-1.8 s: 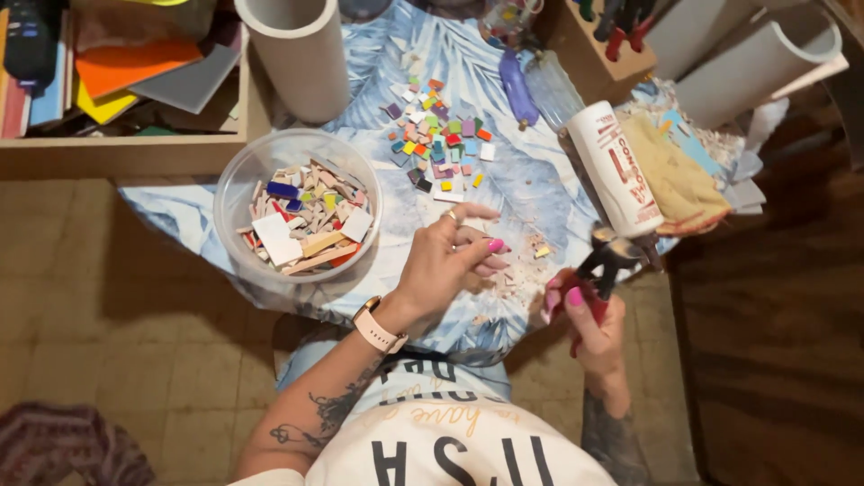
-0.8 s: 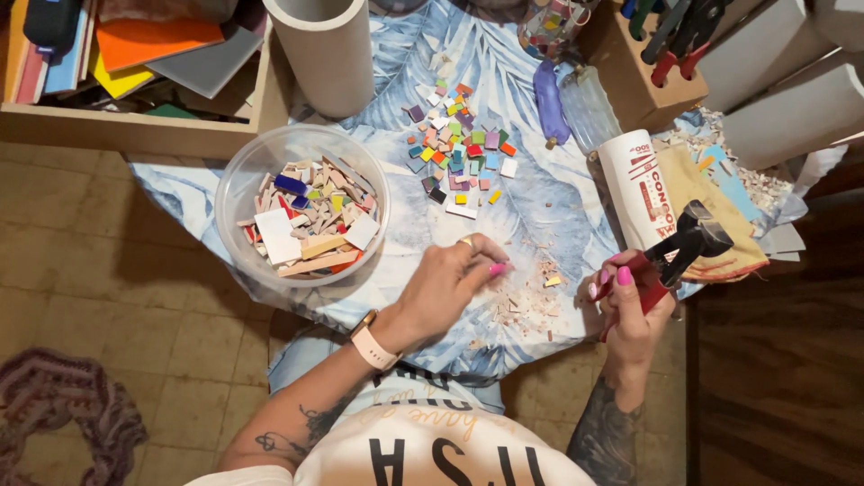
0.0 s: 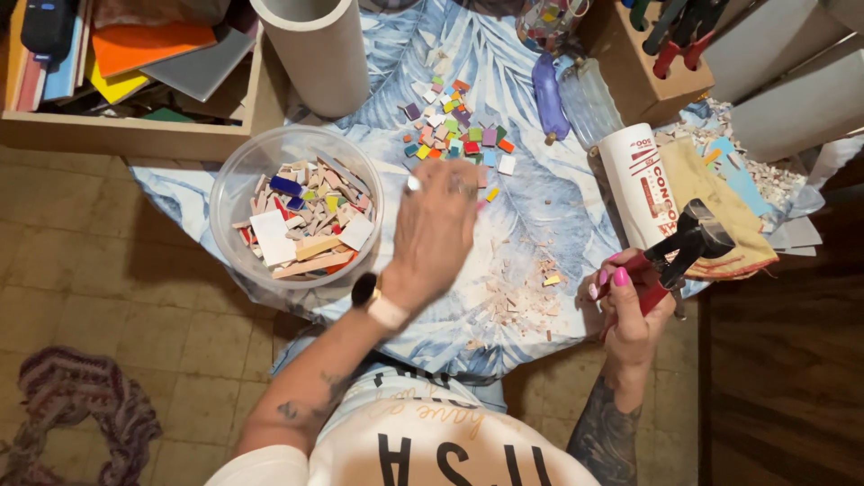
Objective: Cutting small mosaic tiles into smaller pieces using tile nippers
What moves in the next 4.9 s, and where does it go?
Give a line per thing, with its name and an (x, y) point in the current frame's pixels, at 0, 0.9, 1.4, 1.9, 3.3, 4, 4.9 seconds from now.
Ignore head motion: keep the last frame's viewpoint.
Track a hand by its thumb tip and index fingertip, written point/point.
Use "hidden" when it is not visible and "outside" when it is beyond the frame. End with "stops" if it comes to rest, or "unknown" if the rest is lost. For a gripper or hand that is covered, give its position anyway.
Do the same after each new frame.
red-handled tile nippers: (667, 263) (682, 262) (682, 256) (679, 268) (646, 264) (640, 261) (626, 257)
pile of tile chips and crumbs: (527, 300) (527, 300) (544, 315) (531, 296) stops
left hand: (476, 200)/(481, 188) (573, 266)/(569, 189) (575, 324)/(605, 258) (510, 361)/(478, 276) (222, 242)/(244, 214) (237, 224)/(301, 185) (262, 187)/(282, 177)
right hand: (616, 269)/(610, 255) (631, 270)/(623, 257) (627, 271)/(619, 257) (628, 271)/(626, 257) (601, 262)/(603, 252) (597, 262)/(607, 251) (587, 266)/(604, 251)

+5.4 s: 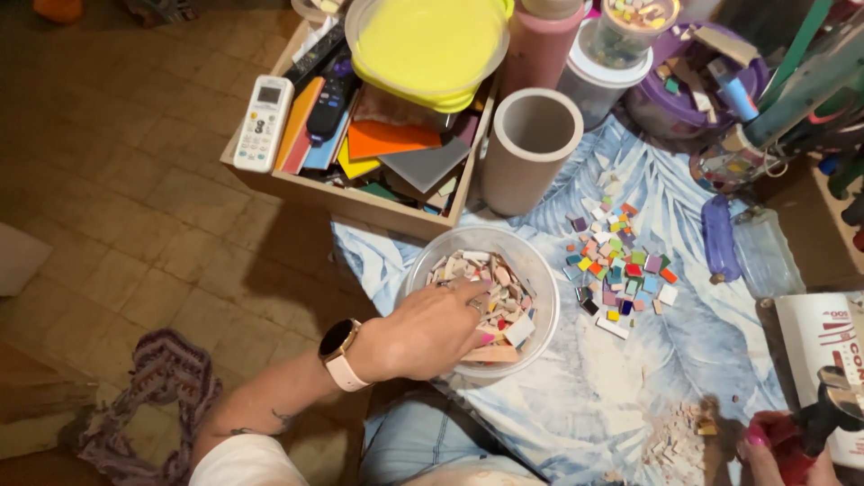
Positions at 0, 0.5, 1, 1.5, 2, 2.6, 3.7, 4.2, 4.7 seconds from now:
red-handled tile nippers: (810, 427) (811, 430) (810, 428) (801, 427) (798, 423) (788, 438) (736, 452) (735, 453) (740, 443)
small orange-yellow tile piece: hidden hidden hidden hidden (496, 286) (650, 435) (699, 418) (700, 419) (706, 414)
left hand: (491, 336)/(445, 343) (475, 363)/(469, 335) (463, 262)/(458, 284) (476, 270)/(469, 277) (500, 264)/(496, 269) (642, 420)/(647, 397) (690, 402)/(684, 387) (691, 404)/(685, 389) (699, 398)/(700, 386)
right hand: (750, 429)/(760, 419) (753, 430)/(782, 416) (746, 428)/(766, 413) (745, 430)/(762, 415) (747, 430)/(767, 412) (751, 445)/(769, 412) outside/(742, 450) outside/(742, 467) outside/(755, 468)

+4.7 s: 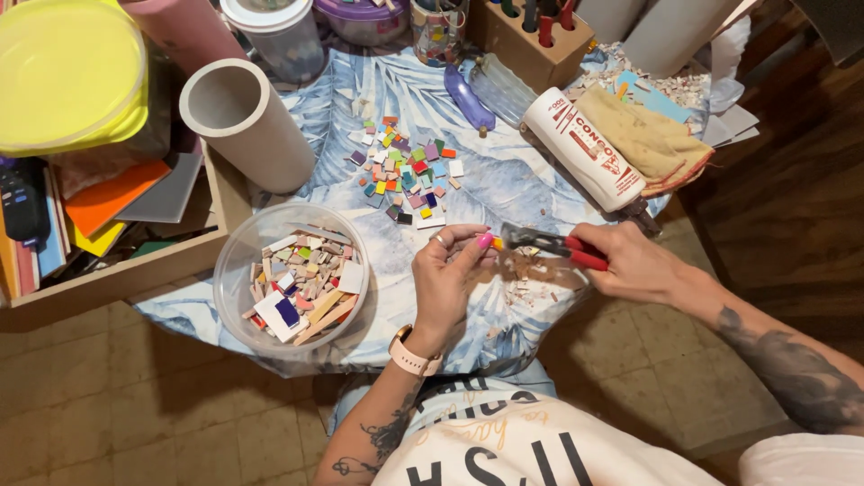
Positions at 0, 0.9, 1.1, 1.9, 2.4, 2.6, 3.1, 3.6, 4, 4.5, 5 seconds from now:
red-handled tile nippers: (556, 244) (557, 256) (558, 256) (563, 260) (566, 264) stops
small orange-yellow tile piece: (497, 243) (501, 248) (502, 248) (507, 252) (510, 259) stops
left hand: (483, 235)/(484, 226) (490, 243)/(487, 233) (491, 241)/(488, 235) (496, 245)/(493, 239) (500, 250)/(498, 246) (500, 254)/(498, 249) (501, 249)/(497, 244) (506, 254)/(501, 246) stops
right hand: (586, 270)/(574, 254) (583, 283)/(557, 244) (583, 284)/(557, 246) (588, 283)/(575, 266) (588, 288)/(579, 272) (591, 291)/(581, 278) (595, 287)/(577, 264) (587, 291)/(568, 255) (593, 294)/(574, 269) (587, 292)/(565, 259) (593, 294)/(573, 270)

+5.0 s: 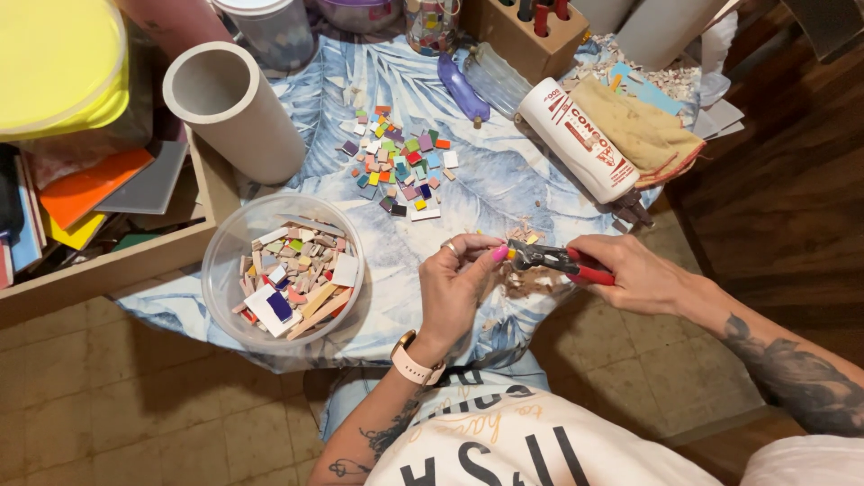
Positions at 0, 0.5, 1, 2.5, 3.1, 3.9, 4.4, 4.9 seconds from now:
red-handled tile nippers: (563, 262) (563, 261) (576, 254) (388, 239) (347, 232) (338, 238) (352, 239) (539, 228)
small orange-yellow tile piece: (510, 254) (511, 253) (505, 255) (283, 283) (258, 271) hidden hidden hidden
left hand: (504, 247)/(500, 241) (503, 248)/(500, 241) (496, 244)/(486, 237) (256, 279)/(255, 263) (238, 273)/(250, 301) (233, 280)/(250, 284) (245, 278)/(259, 287) (474, 226)/(477, 239)
right hand: (588, 285)/(568, 261) (585, 279)/(576, 266) (589, 281)/(579, 259) (412, 250)/(413, 244) (373, 240)/(359, 233) (363, 251)/(355, 242) (377, 255)/(369, 241) (568, 255)/(558, 238)

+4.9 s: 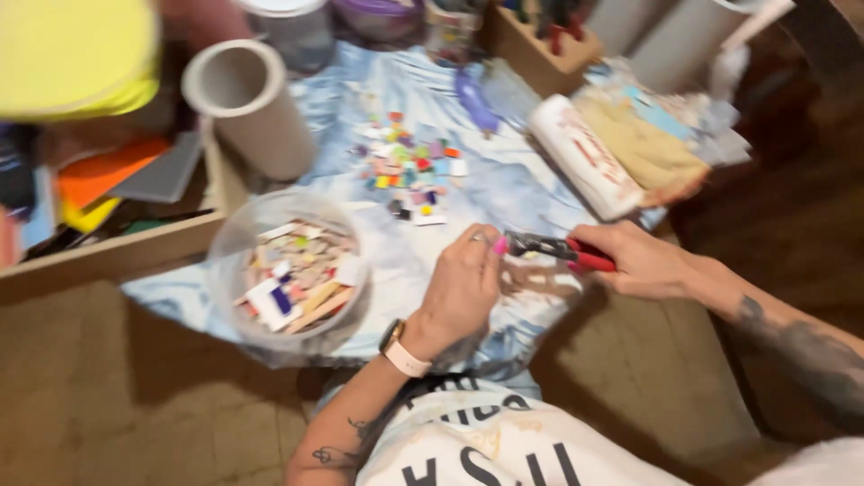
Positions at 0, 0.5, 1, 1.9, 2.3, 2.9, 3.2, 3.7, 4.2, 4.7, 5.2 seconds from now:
red-handled tile nippers: (562, 248) (399, 245) (402, 221) (573, 236) (610, 242) (614, 267) (613, 268) (615, 268) (618, 272) (619, 286) (622, 284)
small orange-yellow tile piece: hidden hidden hidden (551, 246) (541, 241) (564, 251) (563, 251) (560, 251) (566, 257) (569, 262) (572, 267)
left hand: (498, 240)/(499, 252) (311, 273)/(323, 276) (305, 273)/(315, 286) (538, 240)/(535, 265) (536, 228)/(533, 253) (563, 241)/(554, 258) (560, 242)/(552, 258) (552, 243)/(549, 266) (564, 244)/(556, 263) (569, 261)/(560, 277) (570, 256)/(564, 276)
right hand: (588, 278)/(579, 260) (423, 259)/(418, 245) (421, 245)/(410, 226) (550, 258)/(554, 246) (625, 269)/(607, 234) (630, 294)/(609, 261) (627, 293)/(611, 268) (631, 293)/(630, 284) (631, 299)/(634, 288) (641, 312)/(637, 303) (635, 307)/(620, 285)

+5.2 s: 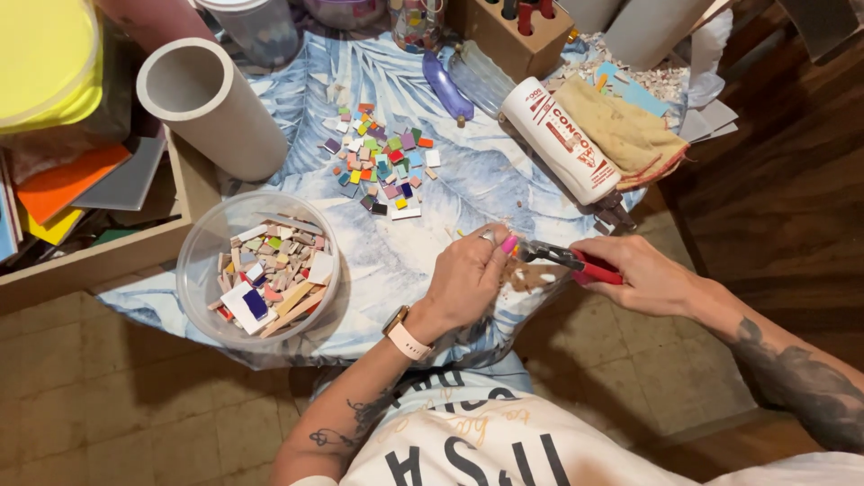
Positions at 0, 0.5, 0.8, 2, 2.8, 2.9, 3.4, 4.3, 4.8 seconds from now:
red-handled tile nippers: (571, 261) (572, 262) (571, 263) (568, 266) (571, 261) (572, 262) (566, 271) (560, 272) (559, 274)
right hand: (584, 283)/(569, 262) (583, 287)/(564, 257) (582, 290)/(567, 266) (583, 293)/(566, 269) (581, 290)/(571, 269) (581, 292)/(570, 268) (577, 297)/(561, 262) (570, 298)/(554, 267) (571, 300)/(555, 273)

